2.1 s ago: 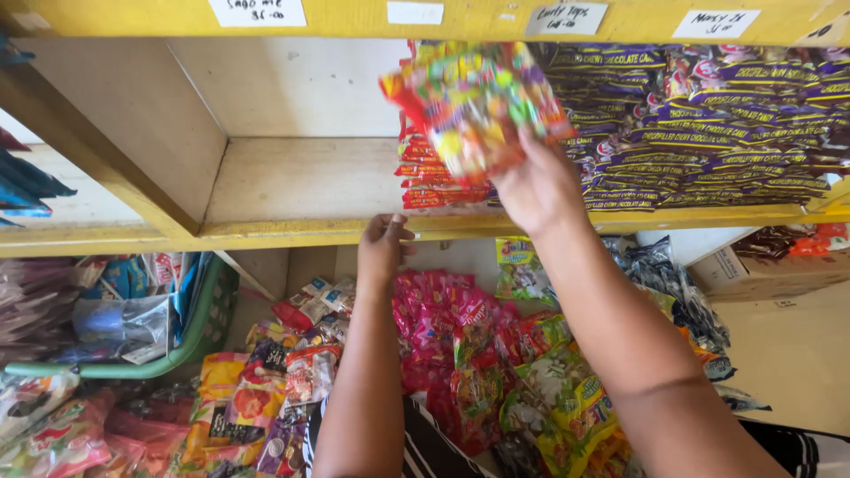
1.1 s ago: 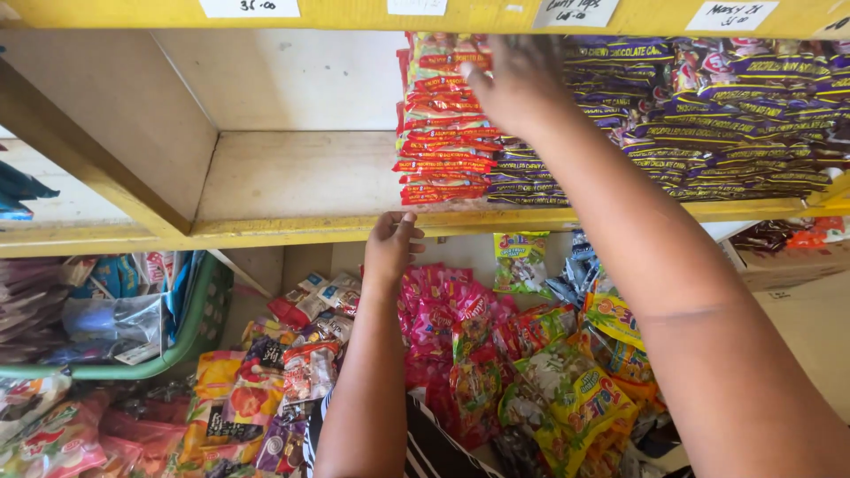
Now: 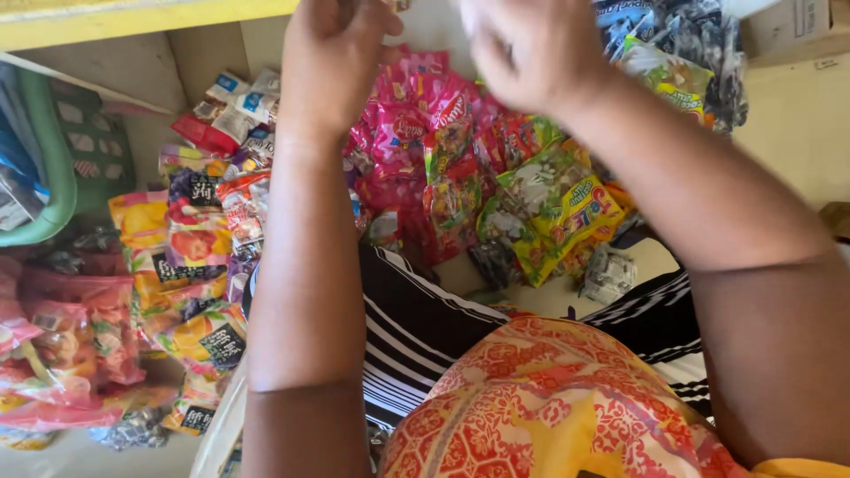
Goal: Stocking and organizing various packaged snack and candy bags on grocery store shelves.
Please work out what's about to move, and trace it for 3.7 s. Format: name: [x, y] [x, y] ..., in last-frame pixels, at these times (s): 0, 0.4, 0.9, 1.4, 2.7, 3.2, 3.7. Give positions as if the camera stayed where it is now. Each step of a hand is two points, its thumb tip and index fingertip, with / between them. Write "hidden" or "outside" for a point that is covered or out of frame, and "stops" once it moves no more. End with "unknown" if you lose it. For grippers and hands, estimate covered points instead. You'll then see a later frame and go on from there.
red Frooty lollipop bag: [454, 206] [447, 228] [490, 183] [526, 76] [468, 117] outside outside
left hand: outside [458, 66]/[446, 39] [463, 58]/[449, 30] [493, 90]/[483, 42] [419, 8]/[436, 50] outside outside
right hand: [477, 54]/[470, 56] [423, 212]/[408, 195] [498, 195]/[493, 184] [586, 105]/[554, 85] [537, 134]/[525, 96] outside outside

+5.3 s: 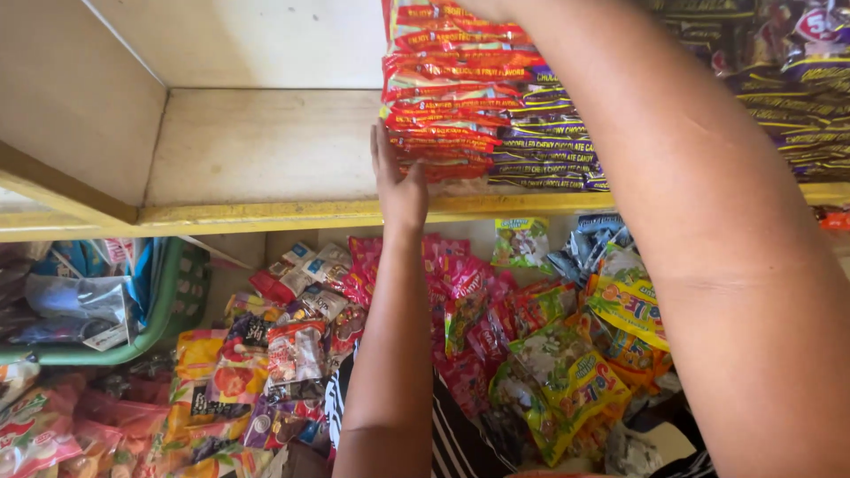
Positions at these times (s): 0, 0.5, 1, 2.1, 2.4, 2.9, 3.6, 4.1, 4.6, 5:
red Frooty lollipop bag: [542, 307] [542, 307] [542, 307] [542, 307] [542, 307] [566, 297] [584, 306] [582, 378] [600, 341] [577, 315]
green and yellow jelly bag: [560, 382] [560, 382] [560, 382] [552, 401] [534, 404] [531, 424] stops
left hand: [417, 164]/[373, 124] [435, 171]/[406, 125] [485, 238]/[465, 235] [538, 284]/[529, 246] [542, 285]/[531, 246] [541, 285]/[531, 247] [539, 284]/[532, 246] [529, 287]/[524, 251] [553, 323]/[554, 288] [533, 284]/[534, 265]

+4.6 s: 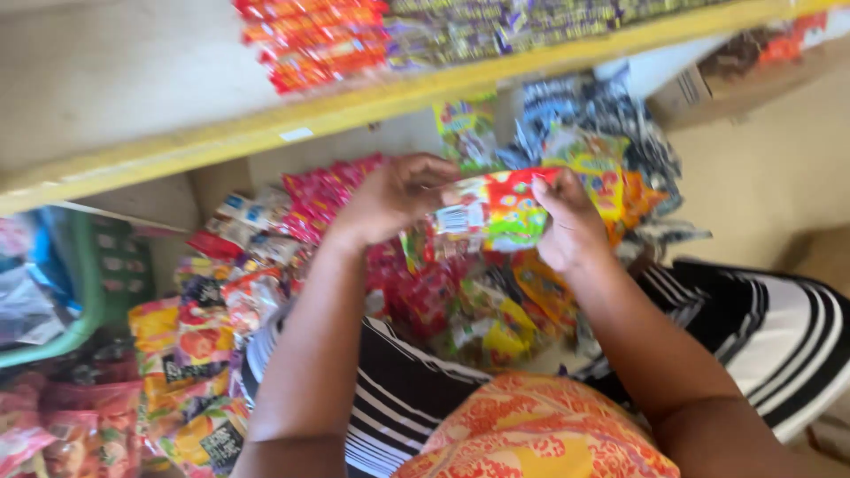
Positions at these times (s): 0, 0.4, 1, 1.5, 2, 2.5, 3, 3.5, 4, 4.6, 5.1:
red Frooty lollipop bag: [494, 210] [471, 188] [469, 213] [386, 164] [349, 169] [485, 219] [479, 158] outside outside outside outside
left hand: [454, 205]/[456, 173] [433, 173]/[434, 154] [403, 147]/[395, 147] [353, 151]/[404, 129] [319, 158]/[367, 124] [439, 161]/[507, 169] [353, 130]/[428, 138] [187, 134]/[267, 76] [194, 130]/[273, 84] [196, 120]/[285, 86] [211, 120]/[296, 90]
right hand: [539, 188]/[546, 183] [514, 204]/[513, 168] [482, 207]/[480, 172] [409, 264]/[406, 197] [361, 222]/[344, 143] [519, 187]/[496, 149] [527, 136]/[505, 109] outside outside outside outside

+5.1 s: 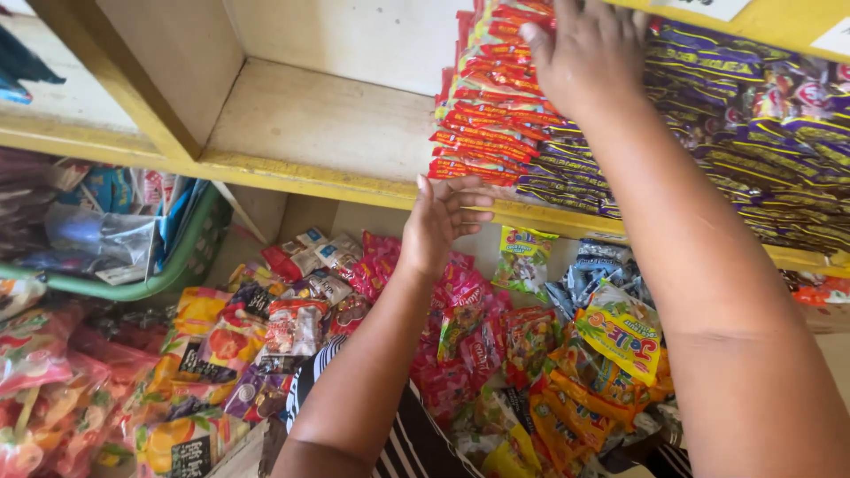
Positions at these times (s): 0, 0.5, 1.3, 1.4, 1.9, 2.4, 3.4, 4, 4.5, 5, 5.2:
red Frooty lollipop bag: hidden hidden hidden hidden hidden [564, 396] [596, 321] [602, 309] [583, 308] [583, 303] [573, 305]
left hand: [421, 177]/[480, 182] [421, 179]/[481, 185] [521, 216]/[527, 222] [538, 234]/[542, 234] [557, 271]/[550, 252] [542, 276]/[533, 254] [575, 318]/[563, 288] [566, 305]/[559, 302] [517, 289]/[515, 298] [571, 318]/[566, 301] [571, 319]/[567, 300]
right hand: [539, 29]/outside [510, 80]/[541, 56] [571, 371]/[575, 372] [568, 391]/[568, 390] [541, 450]/[530, 426] [582, 389]/[578, 388] [622, 355]/[610, 326] [603, 332]/[598, 300] [602, 339]/[601, 303] [597, 338]/[594, 310] [592, 340]/[585, 313]

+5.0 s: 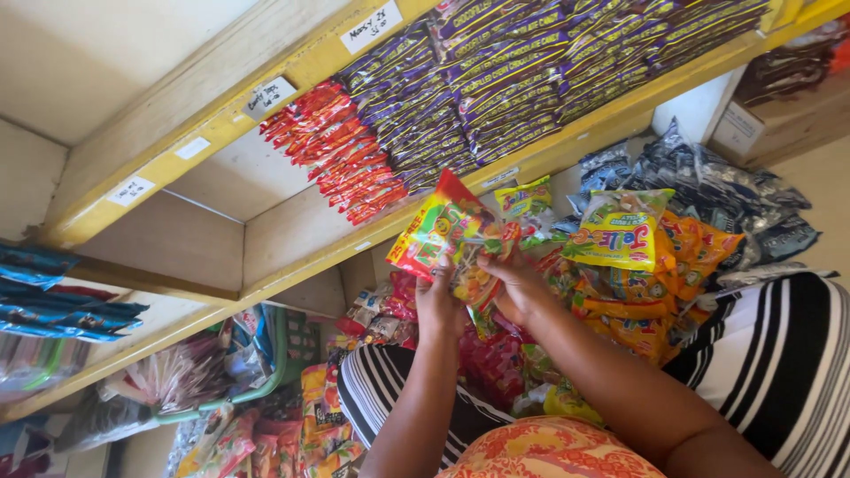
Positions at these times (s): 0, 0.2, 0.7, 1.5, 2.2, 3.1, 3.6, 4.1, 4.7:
red Frooty lollipop bag: [454, 242] [449, 247] [463, 261] [466, 268] [487, 280] [433, 246] [302, 156] [311, 113] [289, 106]
left hand: [439, 260]/[440, 248] [439, 261]/[436, 248] [455, 271]/[448, 255] [455, 274]/[448, 259] [470, 284]/[464, 269] [412, 274]/[411, 258] [296, 191]/[281, 177] [251, 104]/[240, 96] [261, 106]/[247, 91]
right hand: [482, 260]/[483, 238] [487, 263]/[486, 243] [497, 273]/[499, 244] [506, 262]/[507, 259] [529, 240]/[531, 243] [480, 260]/[470, 237] [342, 143]/[341, 129] [325, 71]/[322, 72] [302, 90]/[302, 62]

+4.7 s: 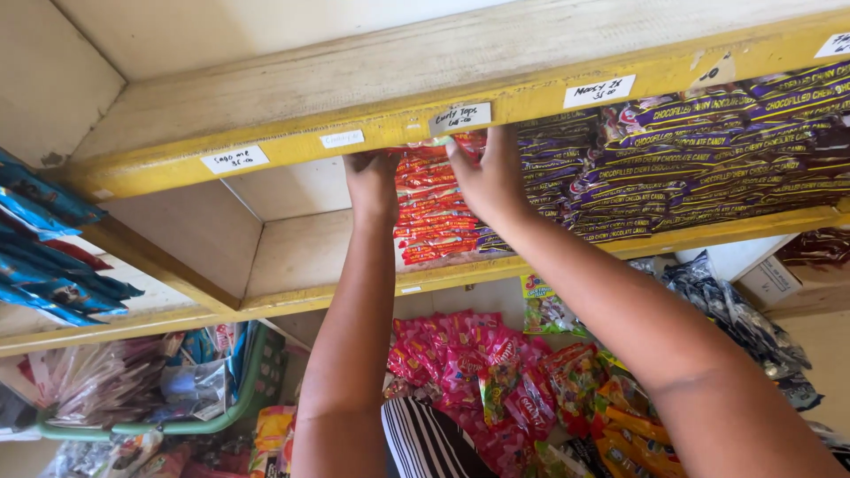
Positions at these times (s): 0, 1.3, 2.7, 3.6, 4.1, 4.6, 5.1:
red Frooty lollipop bag: [425, 154] [424, 164] [447, 158] hidden hidden hidden hidden
left hand: [386, 141]/[373, 121] [404, 163]/[401, 165] [451, 266]/[444, 248] [542, 376]/[526, 362] [565, 396]/[539, 362] [521, 336]/[511, 314] [485, 321]/[479, 305]
right hand: [455, 146]/[466, 121] [403, 124]/[400, 105] [546, 279]/[541, 256] [558, 440]/[569, 401] [594, 396]/[599, 380] [569, 463]/[564, 440] [570, 393]/[556, 364]

